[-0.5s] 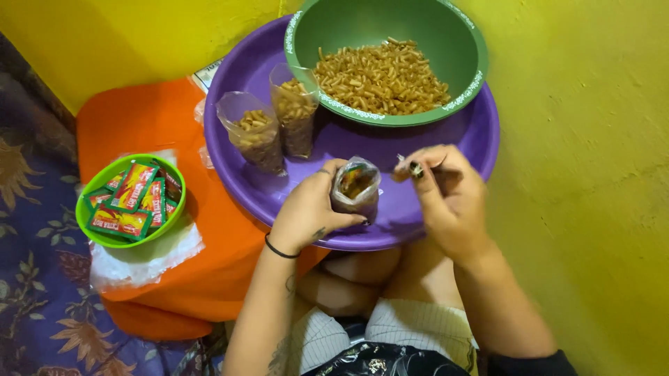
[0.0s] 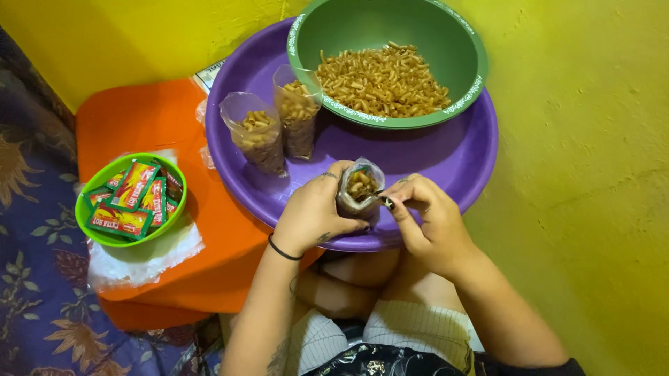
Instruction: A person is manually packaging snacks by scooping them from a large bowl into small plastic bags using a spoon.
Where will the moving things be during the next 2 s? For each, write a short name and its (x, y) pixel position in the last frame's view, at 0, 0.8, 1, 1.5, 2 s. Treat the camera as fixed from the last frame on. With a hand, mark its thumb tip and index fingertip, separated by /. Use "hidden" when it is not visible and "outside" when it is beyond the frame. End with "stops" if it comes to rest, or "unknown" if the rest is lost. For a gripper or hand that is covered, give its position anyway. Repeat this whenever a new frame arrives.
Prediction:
left hand: (366, 230)/(354, 169) (364, 227)/(355, 170) (358, 219)/(353, 162) (360, 216)/(356, 162) (350, 210)/(352, 156)
right hand: (388, 200)/(393, 209) (392, 206)/(393, 214) (403, 202)/(403, 209) (390, 204)/(392, 209) (402, 209)/(402, 210)

